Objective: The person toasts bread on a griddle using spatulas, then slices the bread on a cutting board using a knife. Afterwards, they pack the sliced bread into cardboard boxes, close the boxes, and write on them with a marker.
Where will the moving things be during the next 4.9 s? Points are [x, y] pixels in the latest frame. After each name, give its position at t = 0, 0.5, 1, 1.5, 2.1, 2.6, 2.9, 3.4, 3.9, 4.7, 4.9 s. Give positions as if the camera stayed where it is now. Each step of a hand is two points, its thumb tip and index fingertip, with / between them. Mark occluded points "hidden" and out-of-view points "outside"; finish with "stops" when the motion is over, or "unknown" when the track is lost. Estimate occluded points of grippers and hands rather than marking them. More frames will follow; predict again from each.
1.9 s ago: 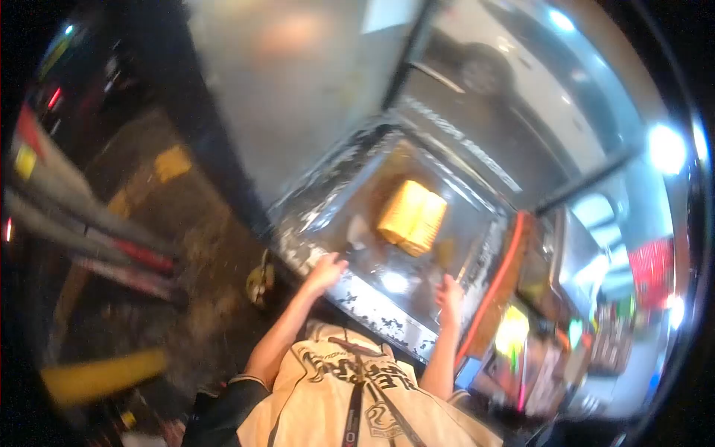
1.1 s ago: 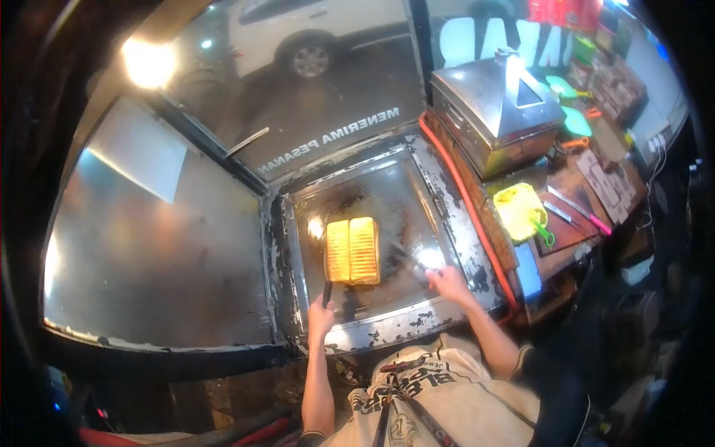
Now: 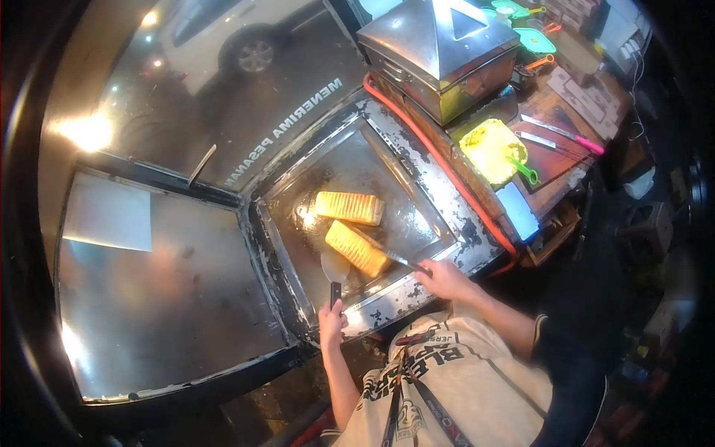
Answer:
toasted bread loaf, darker: [357, 248] [342, 258] [316, 262] [316, 262] [316, 262] [316, 262] [316, 262] [314, 265] [307, 267] [335, 240] [332, 240]
toasted bread loaf, lighter: [349, 208] [349, 208] [349, 208] [360, 230] [351, 233] [362, 236] [368, 234] [339, 216] stops
rounded spatula with black handle: [335, 279] [319, 275] [287, 262] [333, 252] [325, 247] [331, 255] [346, 267] [289, 282] [294, 290] [342, 280] [337, 291]
wide scraper with brown handle: [400, 259] [371, 263] [395, 195] [421, 238] [427, 243] [397, 236] [429, 262] [393, 268] [352, 264] [383, 273] [390, 266]
left hand: [339, 300]/[340, 303] [318, 295]/[320, 295] [291, 284]/[292, 285] [332, 267]/[332, 264] [323, 268]/[324, 266] [331, 276]/[331, 272] [341, 296]/[342, 291] [291, 298]/[294, 298] [299, 304]/[300, 306] [351, 303]/[353, 305] [345, 312]/[347, 313]
right hand: [419, 272]/[422, 264] [390, 274]/[382, 261] [405, 207]/[407, 200] [435, 249]/[433, 234] [443, 248]/[440, 232] [421, 252]/[416, 238] [444, 272]/[444, 257] [414, 275]/[411, 261] [376, 275]/[367, 261] [400, 279]/[402, 264] [408, 278]/[410, 261]

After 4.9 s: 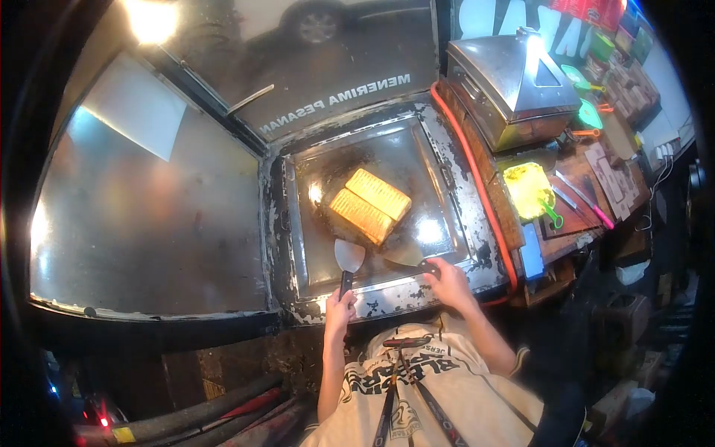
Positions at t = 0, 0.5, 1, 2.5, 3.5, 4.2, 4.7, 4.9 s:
toasted bread loaf, darker: [362, 217] [357, 219] [352, 225] [360, 251] [365, 240] [541, 165] [599, 214] [588, 222]
rounded spatula with black handle: [349, 268] [332, 249] [329, 262] [334, 281] [333, 254] [514, 156] [566, 175] [524, 171]
wide scraper with brown handle: [412, 259] [414, 227] [432, 254] [400, 279] [394, 253] [558, 210] [589, 251] [578, 255]
left hand: [350, 291]/[352, 293] [334, 270]/[334, 273] [333, 286]/[335, 287] [332, 300]/[334, 301] [322, 282]/[321, 283] [495, 179]/[490, 181] [549, 193]/[544, 194] [508, 195]/[504, 198]
right hand: [426, 275]/[431, 261] [424, 240]/[425, 238] [451, 268]/[449, 265] [416, 290]/[416, 282] [409, 268]/[404, 251] [560, 232]/[567, 215] [585, 262]/[594, 253] [573, 265]/[582, 257]

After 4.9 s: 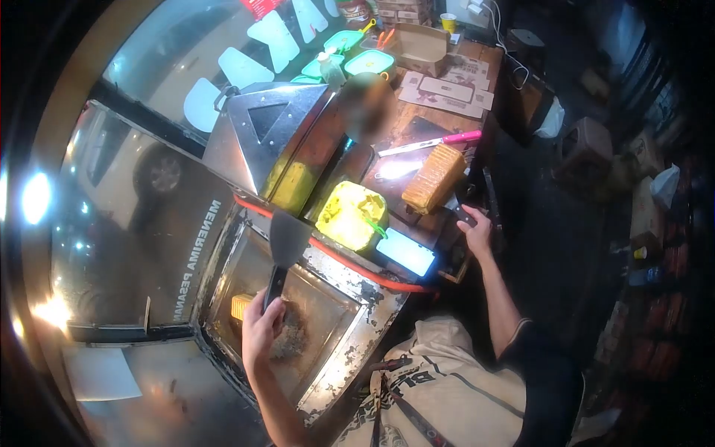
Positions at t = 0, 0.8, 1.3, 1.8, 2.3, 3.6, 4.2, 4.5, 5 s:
toasted bread loaf, darker: [433, 178] [402, 174] stops
toasted bread loaf, lighter: [241, 307] [241, 307] [251, 329] [291, 333] [282, 337] [263, 310] stops
rounded spatula with black handle: [283, 259] [261, 378] [247, 349] [274, 359] [264, 362] [291, 433] [293, 442] [284, 433] [280, 397]
wide scraper with brown handle: [457, 208] [457, 220] [294, 334] [322, 332] [309, 340] [223, 344] [295, 344] [300, 339] [302, 281]
left hand: [279, 300]/[282, 301] [273, 391]/[276, 393] [252, 356]/[250, 353] [276, 375]/[277, 377] [268, 380]/[270, 378] [311, 441]/[314, 441] outside [304, 442]/[306, 439] [292, 402]/[296, 403]
right hand: [460, 222]/[463, 205] [468, 255]/[461, 236] [294, 340]/[296, 336] [331, 345]/[320, 335] [317, 353]/[308, 342] [228, 363]/[229, 356] [281, 369]/[281, 361] [302, 368]/[298, 358] [302, 308]/[306, 304]

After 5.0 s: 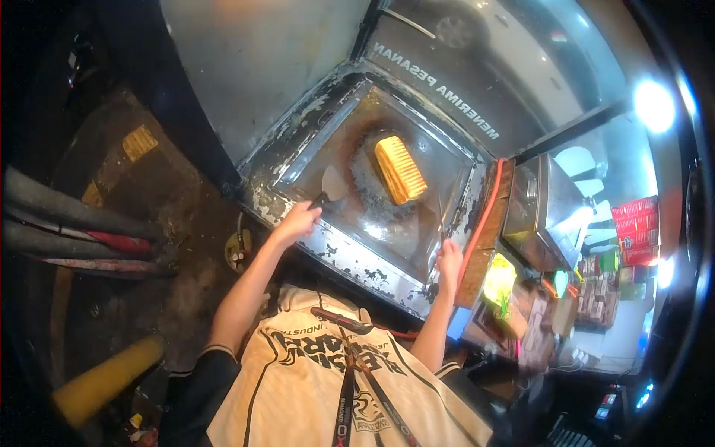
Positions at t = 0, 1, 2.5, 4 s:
toasted bread loaf, lighter: [400, 170] [385, 210] [387, 176] [387, 176]
rounded spatula with black handle: [327, 193] [387, 212] [329, 226] [293, 225]
wide scraper with brown handle: [444, 227] [381, 239] [401, 260] [401, 260]
left hand: [321, 209]/[319, 214] [367, 215]/[364, 217] [312, 246]/[311, 249] [277, 246]/[280, 245]
right hand: [445, 240]/[442, 241] [414, 273]/[422, 260] [363, 304]/[355, 301] [324, 234]/[325, 231]

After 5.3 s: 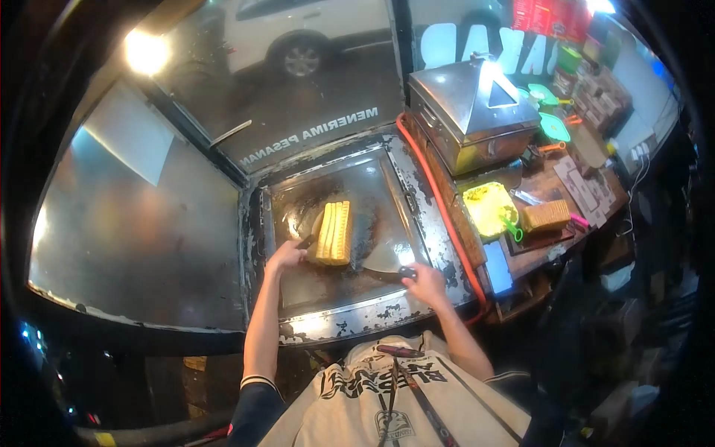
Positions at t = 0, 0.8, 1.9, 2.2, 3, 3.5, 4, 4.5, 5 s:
toasted bread loaf, lighter: [334, 232] [370, 247] [393, 252] stops
rounded spatula with black handle: [309, 238] [345, 252] [361, 296] stops
wide scraper with brown handle: [390, 272] [400, 272] [431, 275] stops
long knife with pink handle: [564, 212] [564, 212] [564, 212] [564, 212] [564, 212] [564, 212] [563, 208] [578, 213] [579, 211]
metal tongs: [524, 198] [524, 198] [524, 198] [524, 198] [524, 198] [524, 198] [538, 216] [539, 194] [556, 165]
open cardboard box: [588, 146] [588, 146] [588, 146] [588, 146] [588, 146] [592, 157] [594, 171] stops
left hand: [307, 252]/[307, 253] [335, 268]/[333, 271] [463, 363]/[453, 370] [532, 371]/[524, 371] [601, 293]/[596, 288] [578, 191]/[573, 190] [526, 197]/[525, 190] [528, 172]/[529, 171] [560, 152]/[556, 148]
right hand: [403, 280]/[406, 267] [419, 281]/[419, 267] [504, 399]/[502, 398] [527, 416]/[526, 415] [603, 218]/[602, 212] [597, 177]/[597, 177] [593, 211]/[586, 204] [606, 214]/[602, 206] [604, 226]/[600, 215]

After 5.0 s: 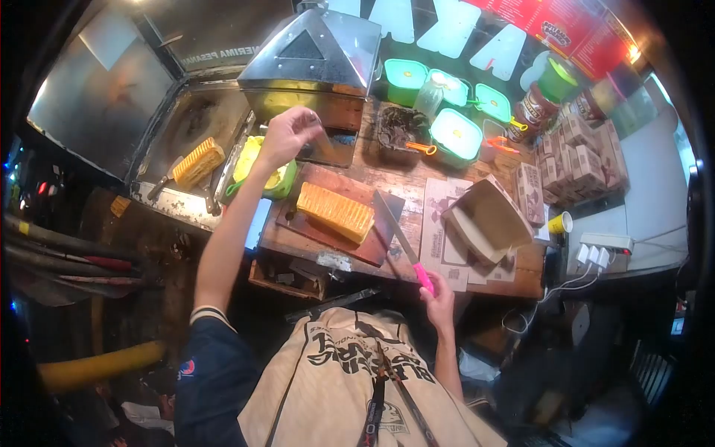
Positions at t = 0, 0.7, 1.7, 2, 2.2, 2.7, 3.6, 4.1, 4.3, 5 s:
long knife with pink handle: [406, 245] [406, 251] [403, 266] [407, 259] [413, 274] [415, 267] [344, 236] [371, 239] [361, 232] [399, 249]
metal tongs: [322, 145] [250, 198] [297, 248] [311, 261] [313, 260] [296, 267] [344, 159] [350, 160] [352, 163] [353, 171]
left hand: [317, 127]/[316, 120] [260, 187]/[256, 188] [305, 250]/[315, 248] [324, 264]/[325, 261] [328, 258]/[329, 257] [310, 274]/[322, 259] [345, 121]/[348, 150] [352, 126]/[352, 153] [356, 133]/[356, 158] [355, 138]/[355, 163]
right hand: [423, 289]/[427, 272] [430, 278]/[427, 262] [421, 300]/[423, 283] [419, 303]/[422, 285] [424, 303]/[427, 285] [420, 311]/[426, 295] [368, 264]/[370, 255] [390, 257]/[394, 251] [379, 250]/[386, 245] [425, 270]/[427, 265]

